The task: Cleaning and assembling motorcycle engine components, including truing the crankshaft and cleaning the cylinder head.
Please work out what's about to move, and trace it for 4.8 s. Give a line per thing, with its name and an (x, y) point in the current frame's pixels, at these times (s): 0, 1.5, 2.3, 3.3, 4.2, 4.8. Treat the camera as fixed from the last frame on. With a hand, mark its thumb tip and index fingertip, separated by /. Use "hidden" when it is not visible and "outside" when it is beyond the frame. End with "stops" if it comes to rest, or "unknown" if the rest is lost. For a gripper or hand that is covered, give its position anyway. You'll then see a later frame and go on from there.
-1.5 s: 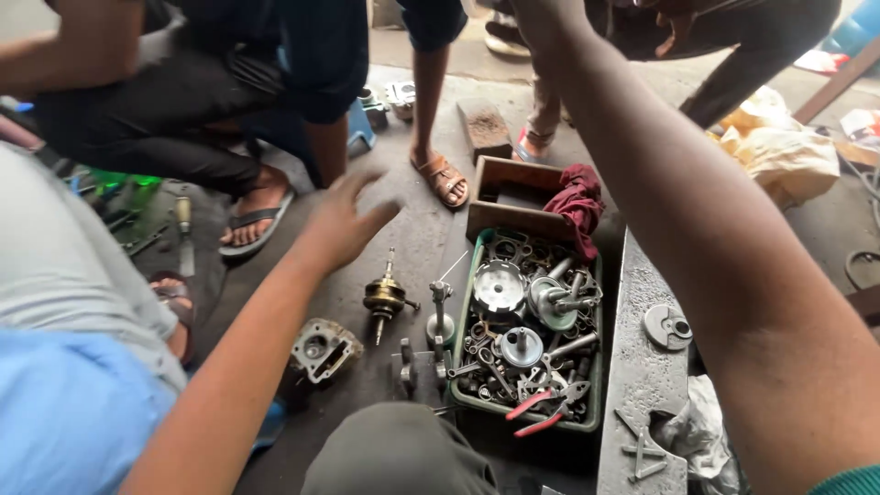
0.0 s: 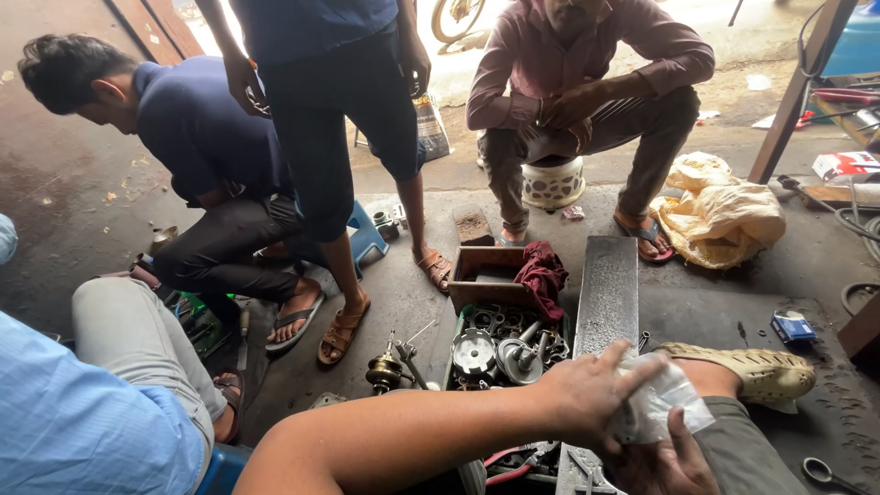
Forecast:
clear plastic bag with metal part: (657, 399) (611, 416) (631, 443) (567, 438) (475, 315) (527, 408)
left hand: (615, 463)/(666, 362) (584, 403)/(605, 377) (591, 445)/(618, 425) (538, 441)/(527, 412) (484, 329)/(468, 292) (459, 381)/(457, 343)
right hand: (680, 411)/(622, 398) (645, 407)/(607, 385) (680, 414)/(617, 391) (580, 422)/(554, 414) (548, 392)/(534, 373) (532, 393)/(519, 391)

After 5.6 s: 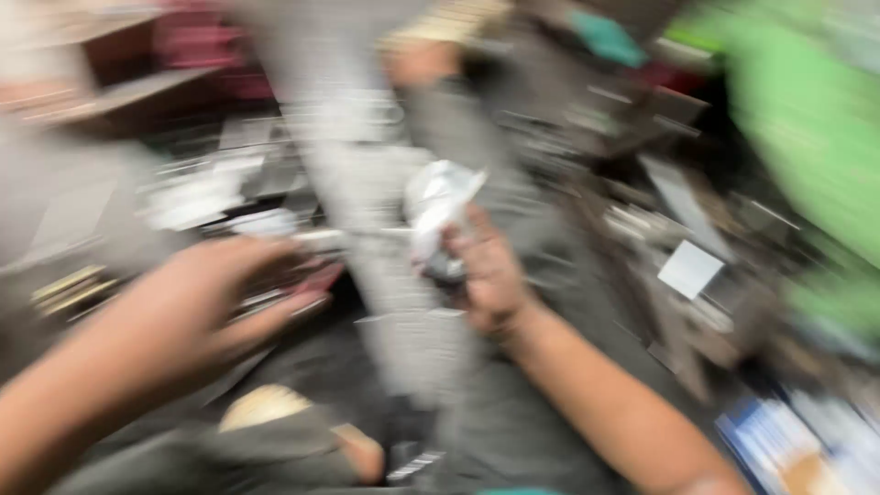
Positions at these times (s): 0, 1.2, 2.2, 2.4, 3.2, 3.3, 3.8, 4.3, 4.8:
brass-colored crankshaft with connecting rod: hidden (125, 300) (120, 333) (41, 354) (42, 312) (77, 308) (200, 348) (123, 358) (136, 355)
left hand: (323, 301)/(317, 260) (93, 316)/(93, 341) (105, 375)/(72, 362) outside (127, 367)/(96, 305) (134, 361)/(85, 299) (176, 422)/(148, 345) (72, 443)/(55, 403) (57, 452)/(41, 408)
right hand: (462, 222)/(449, 197) (239, 306)/(221, 304) (175, 362)/(165, 368) (69, 334)/(35, 338) unknown

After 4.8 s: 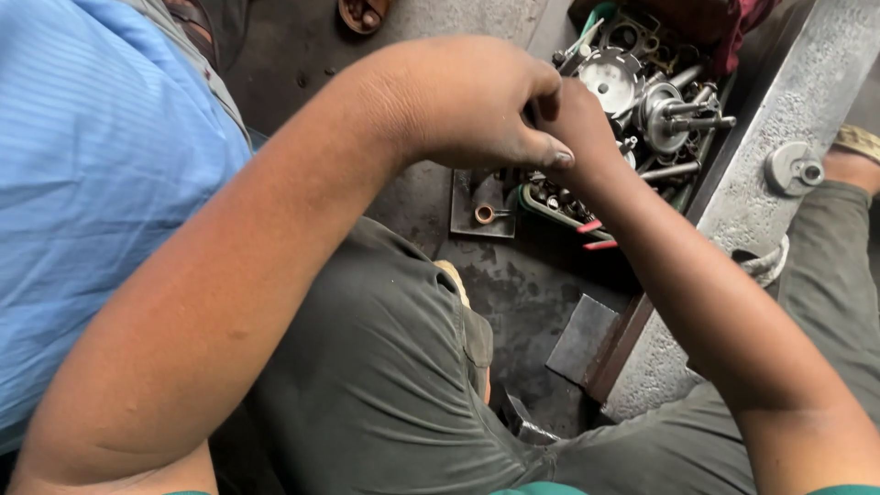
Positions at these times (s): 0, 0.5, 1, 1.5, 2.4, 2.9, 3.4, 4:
brass-colored crankshaft with connecting rod: (537, 130) (543, 138) (537, 153) (516, 146) (521, 149) (519, 150) (520, 150) (526, 147)
left hand: (556, 160)/(534, 108) (556, 157)/(531, 114) (509, 189)/(485, 155) (461, 174)/(459, 143) (469, 182)/(460, 135) (464, 182)/(467, 126) (457, 167)/(471, 127) (451, 161)/(469, 130)
right hand: (521, 114)/(529, 114) (517, 174)/(515, 157) (597, 183)/(597, 173) (604, 154)/(596, 153) (599, 149)/(591, 163) (597, 149)/(587, 179) (601, 146)/(590, 178) (606, 148)/(597, 169)

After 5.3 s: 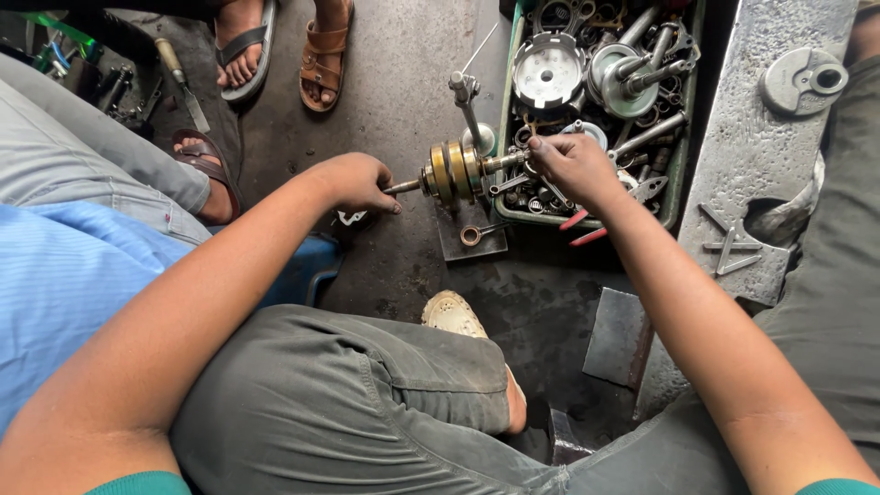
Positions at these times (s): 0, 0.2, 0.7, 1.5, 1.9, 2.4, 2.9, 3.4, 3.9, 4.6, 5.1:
brass-colored crankshaft with connecting rod: (454, 172) (453, 174) (455, 174) (455, 176) (454, 177) (456, 174) (454, 176) (447, 173) (445, 178) stops
right hand: (532, 146)/(538, 169) (532, 143)/(537, 165) (529, 144)/(539, 169) (542, 178)/(542, 163) (452, 238)/(459, 212) (461, 247)/(445, 232) (449, 240)/(447, 227) (435, 207)/(435, 196) (432, 193)/(427, 183) (431, 177)/(426, 170) (434, 181)/(431, 177)

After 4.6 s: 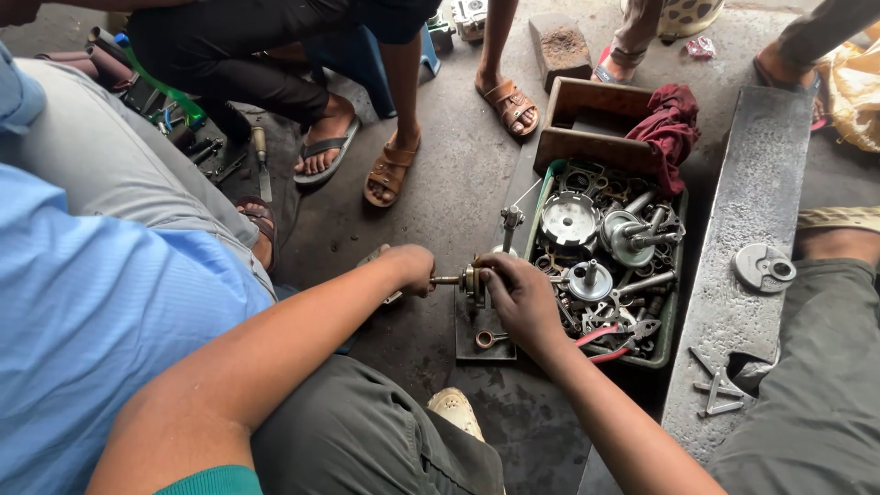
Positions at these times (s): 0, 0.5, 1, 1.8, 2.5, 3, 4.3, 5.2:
right hand: (483, 271)/(479, 266) (483, 276)/(480, 272) (488, 275)/(483, 267) (486, 277)/(481, 269) (554, 280)/(551, 279) (550, 271)/(550, 286) stops

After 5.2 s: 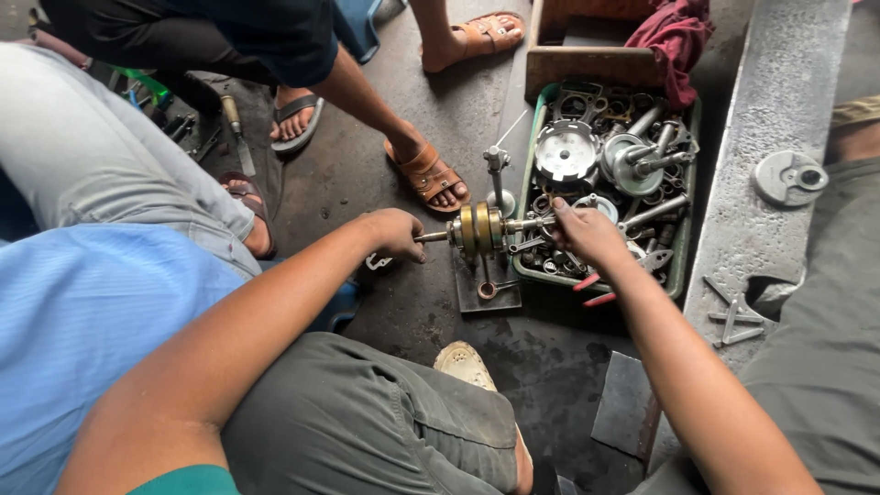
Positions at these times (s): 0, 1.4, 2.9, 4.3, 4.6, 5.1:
right hand: (554, 209)/(556, 233) (552, 211)/(555, 234) (553, 215)/(559, 235) (561, 216)/(569, 244) (549, 245)/(536, 264) (482, 288)/(492, 265)

